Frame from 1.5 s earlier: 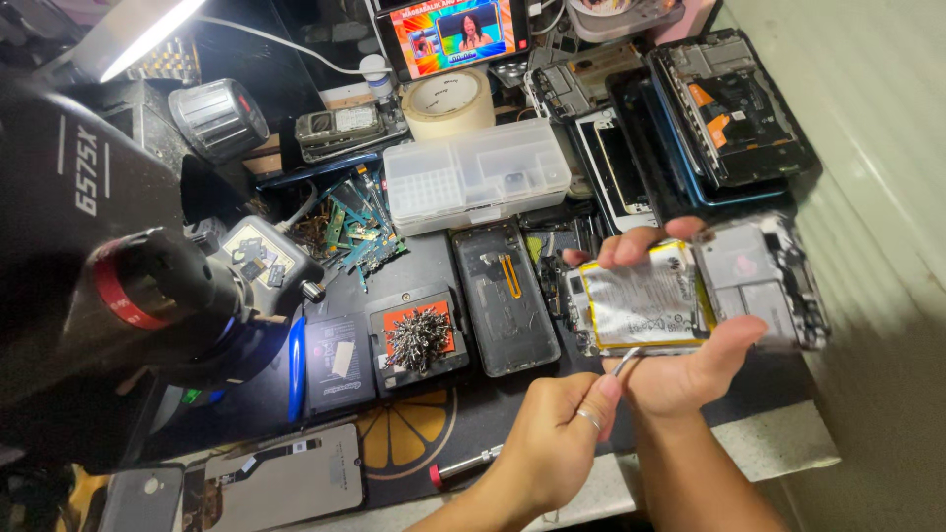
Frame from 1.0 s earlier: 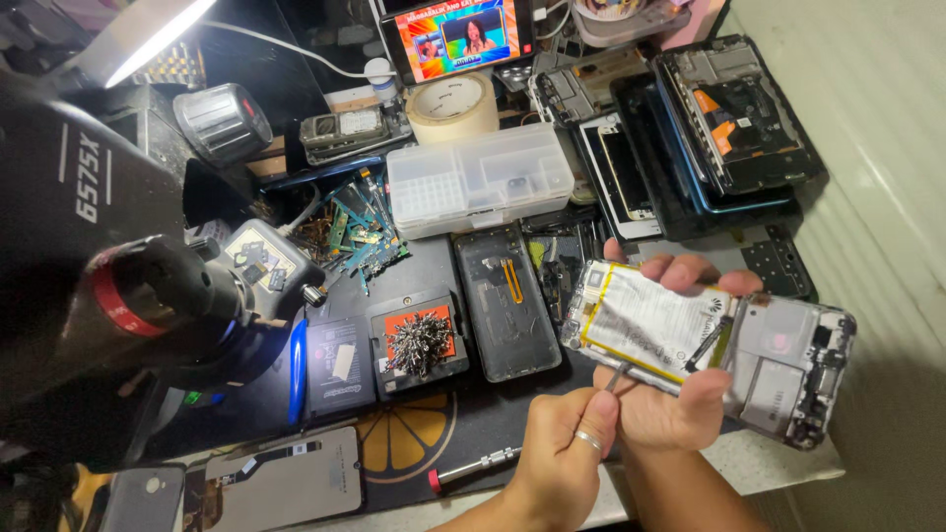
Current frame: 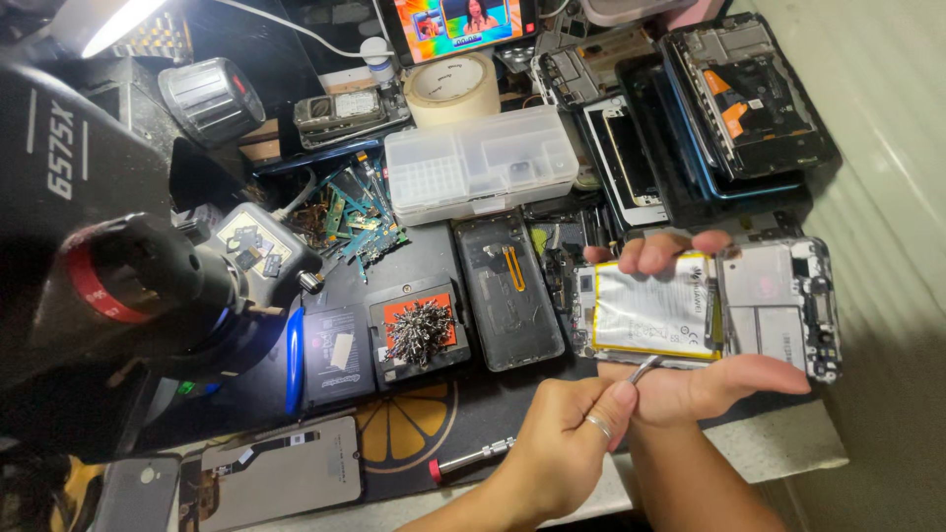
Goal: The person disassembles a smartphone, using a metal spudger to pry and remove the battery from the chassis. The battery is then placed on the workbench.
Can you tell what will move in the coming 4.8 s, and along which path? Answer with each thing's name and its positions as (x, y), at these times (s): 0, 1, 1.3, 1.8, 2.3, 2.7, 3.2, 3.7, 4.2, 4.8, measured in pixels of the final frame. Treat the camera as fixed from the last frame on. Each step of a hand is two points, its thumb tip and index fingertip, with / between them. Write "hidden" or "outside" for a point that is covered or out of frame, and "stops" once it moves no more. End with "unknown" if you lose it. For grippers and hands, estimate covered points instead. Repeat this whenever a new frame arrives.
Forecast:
silver battery with yellow edges: (653, 307) (636, 318) (637, 306) (657, 314) (649, 317) (642, 326) (645, 318) (625, 327) (515, 283) (468, 279)
opened smartphone chassis: (712, 310) (691, 312) (689, 321) (718, 333) (704, 328) (705, 344) (702, 334) (686, 310) (647, 323) (538, 325)
thin metal spudger: (639, 372) (633, 383) (625, 374) (648, 379) (639, 379) (640, 390) (626, 373) (586, 377) (431, 293) (365, 266)
left hand: (626, 388)/(613, 441) (618, 398)/(588, 455) (610, 391)/(584, 453) (637, 398)/(628, 452) (622, 391)/(589, 451) (631, 403)/(622, 459) (614, 384)/(605, 440) (626, 383)/(598, 350) (469, 302)/(467, 304) (402, 281)/(425, 285)
right hand: (807, 387)/(685, 268) (795, 422)/(659, 257) (759, 452)/(688, 251) (785, 418)/(727, 303) (787, 441)/(694, 290) (789, 453)/(713, 309) (802, 397)/(728, 304) (811, 308)/(676, 271) (780, 253)/(633, 232) (540, 251)/(530, 225)

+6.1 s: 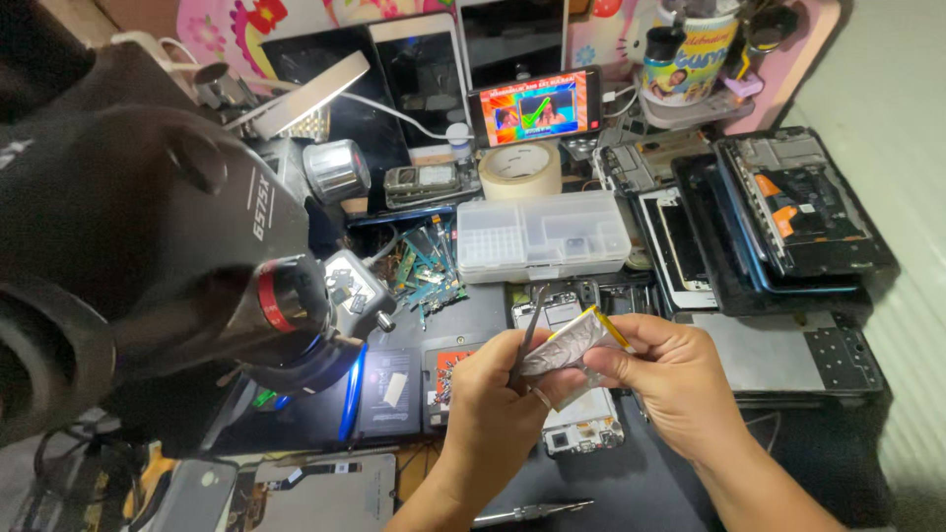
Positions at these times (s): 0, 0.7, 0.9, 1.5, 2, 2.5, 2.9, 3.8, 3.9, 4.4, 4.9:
silver battery with yellow edges: (573, 349) (574, 358) (577, 362) (592, 372) (595, 369) (586, 365) (578, 379) (598, 348) (605, 348) (599, 334) (586, 344)
thin metal spudger: (526, 340) (534, 346) (530, 353) (534, 364) (526, 371) (492, 364) (502, 362) (492, 344) (516, 353) (491, 337) (494, 352)
left hand: (583, 379)/(559, 348) (583, 375)/(561, 366) (589, 380)/(564, 376) (592, 377)/(585, 372) (600, 407)/(596, 357) (562, 366)/(560, 356) (567, 366)/(565, 359) (565, 363)/(564, 342) (574, 372)/(572, 349) (567, 376)/(560, 339) (570, 374)/(562, 356)
right hand: (597, 355)/(589, 329) (603, 353)/(594, 330) (605, 350)/(601, 332) (617, 356)/(625, 342) (631, 349)/(636, 337) (609, 365)/(595, 343) (595, 364)/(585, 350) (608, 364)/(608, 323) (611, 358)/(614, 322) (612, 344)/(614, 308) (586, 375)/(594, 337)

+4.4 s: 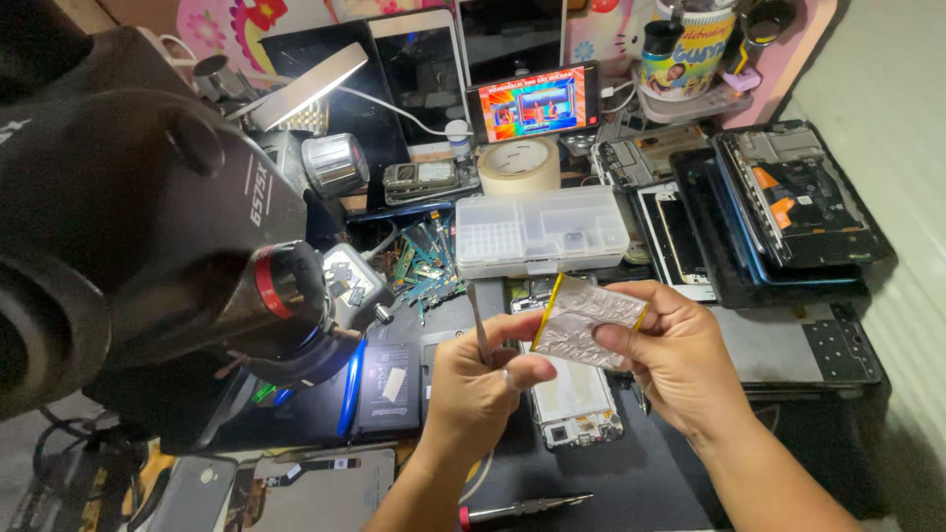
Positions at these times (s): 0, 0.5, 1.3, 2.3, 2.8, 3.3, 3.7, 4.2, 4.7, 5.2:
silver battery with yellow edges: (588, 322) (576, 332) (606, 340) (348, 426) (378, 385) (361, 384) (342, 377) (380, 384) (380, 391) (382, 397)
thin metal spudger: (480, 327) (485, 342) (511, 390) outside (383, 485) (359, 494) (329, 487) (393, 471) (387, 469) (389, 448)
left hand: (557, 363)/(550, 327) (560, 362)/(552, 345) (564, 373)/(563, 357) (306, 483)/(297, 460) (344, 446)/(350, 408) (332, 433)/(323, 411) (318, 421)/(310, 405) (345, 453)/(358, 407) (371, 455)/(363, 420) (355, 463)/(363, 428)
right hand: (602, 333)/(603, 297) (577, 363)/(584, 326) (607, 346)/(613, 338) (598, 338)/(602, 375) (557, 364)/(575, 364) (556, 363)/(570, 363) (559, 366)/(575, 365) (573, 337)/(593, 340) (545, 393)/(574, 331) (541, 422)/(567, 318)

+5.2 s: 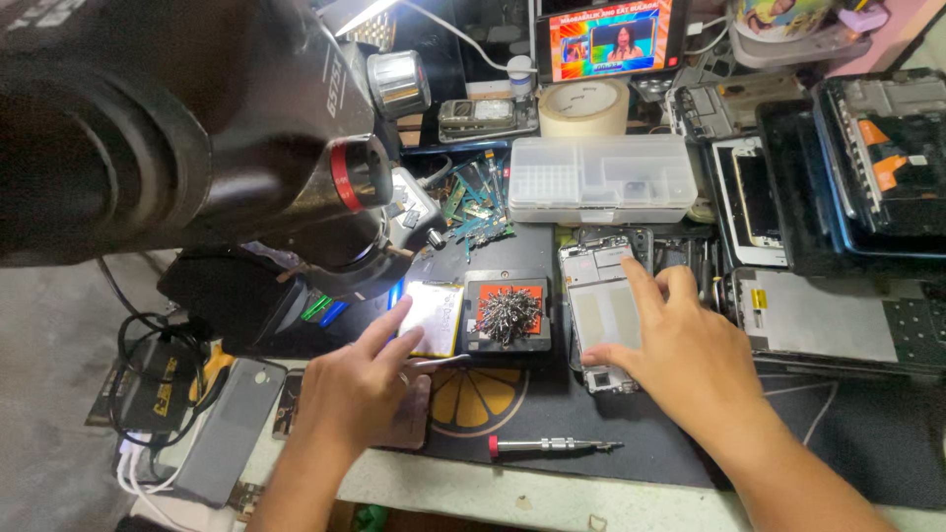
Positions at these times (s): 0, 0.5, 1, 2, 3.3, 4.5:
opened smartphone chassis: (605, 313) (628, 299) (654, 273) (683, 257) (692, 257) (696, 242)
thin metal spudger: (436, 362) (641, 425) (676, 402) stops
left hand: (403, 372)/(413, 340) (599, 375)/(605, 348) (647, 368)/(632, 344) (628, 350)/(639, 330) (638, 332)/(648, 328) (629, 335)/(642, 312)
right hand: (589, 360)/(630, 260) (634, 306)/(674, 220) (661, 269)/(692, 199) (714, 253)/(713, 204) (709, 232)/(703, 207) (749, 219)/(728, 189)

